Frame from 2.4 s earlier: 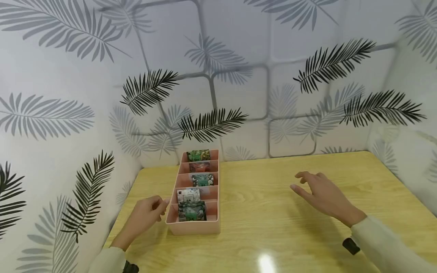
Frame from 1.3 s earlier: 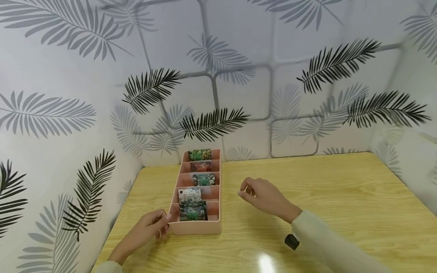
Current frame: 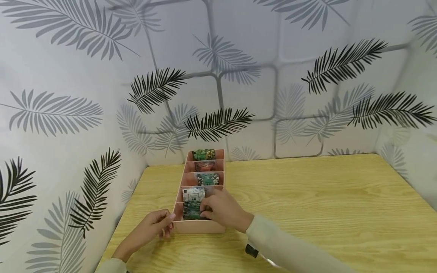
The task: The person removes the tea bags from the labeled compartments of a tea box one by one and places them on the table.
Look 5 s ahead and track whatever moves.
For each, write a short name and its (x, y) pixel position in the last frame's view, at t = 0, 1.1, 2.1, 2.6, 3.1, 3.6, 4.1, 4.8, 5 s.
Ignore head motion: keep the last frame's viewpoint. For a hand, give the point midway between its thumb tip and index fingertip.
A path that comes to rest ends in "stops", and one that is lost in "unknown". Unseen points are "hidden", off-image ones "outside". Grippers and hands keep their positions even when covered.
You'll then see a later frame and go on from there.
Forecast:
dark tea bag with green label: (196, 213) (197, 199) (222, 180) (231, 174) (236, 169) (240, 167) (241, 170) (240, 173) (240, 174)
right hand: (203, 209) (208, 185) (230, 165) (238, 161) (242, 157) (246, 156) (246, 159) (245, 161) (246, 163)

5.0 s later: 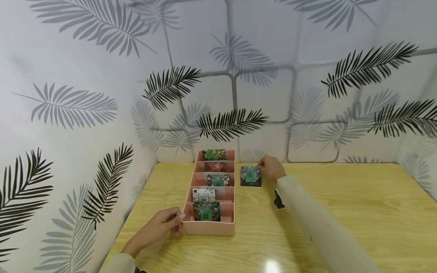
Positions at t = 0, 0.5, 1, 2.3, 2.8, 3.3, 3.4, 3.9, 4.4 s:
right hand: (256, 165) (257, 164) (256, 165) (225, 183) (217, 200) (217, 203) (217, 204) (215, 208) (214, 207)

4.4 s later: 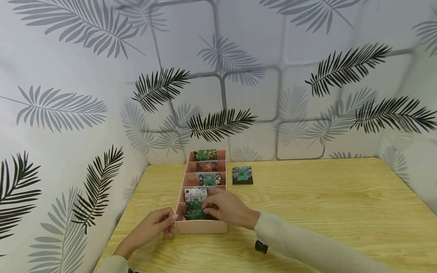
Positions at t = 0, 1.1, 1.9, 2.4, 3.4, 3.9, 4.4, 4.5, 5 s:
dark tea bag with green label: (199, 213) (204, 200) (225, 179) (239, 173) (265, 168) (267, 171) stops
right hand: (206, 205) (214, 184) (234, 167) (246, 160) (269, 157) (269, 159) stops

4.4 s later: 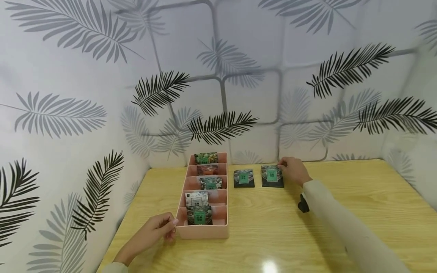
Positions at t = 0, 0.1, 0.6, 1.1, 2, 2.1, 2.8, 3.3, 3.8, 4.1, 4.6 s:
right hand: (274, 164) (274, 164) (272, 165) (271, 165) (261, 163) (258, 164) (234, 175) (215, 194) (207, 202) (207, 206) (207, 206)

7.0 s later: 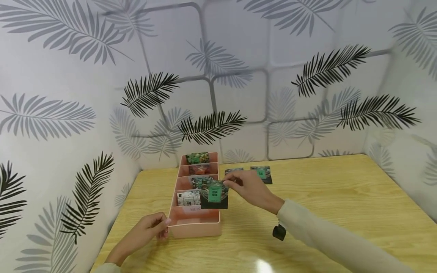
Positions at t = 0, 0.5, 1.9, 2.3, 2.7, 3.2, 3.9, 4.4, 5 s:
dark tea bag with green label: (214, 195) (228, 185) (269, 172) (276, 172) (284, 173) stops
right hand: (224, 179) (237, 171) (274, 162) (279, 160) (285, 161) (285, 162) (284, 163) (276, 159) (252, 159)

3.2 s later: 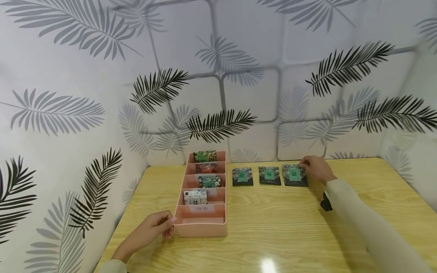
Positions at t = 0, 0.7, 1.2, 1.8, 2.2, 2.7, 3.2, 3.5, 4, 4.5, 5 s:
right hand: (294, 163) (294, 164) (285, 160) (261, 160) (246, 164) (225, 175) (209, 184) (205, 189) (204, 193) (203, 190) (199, 191)

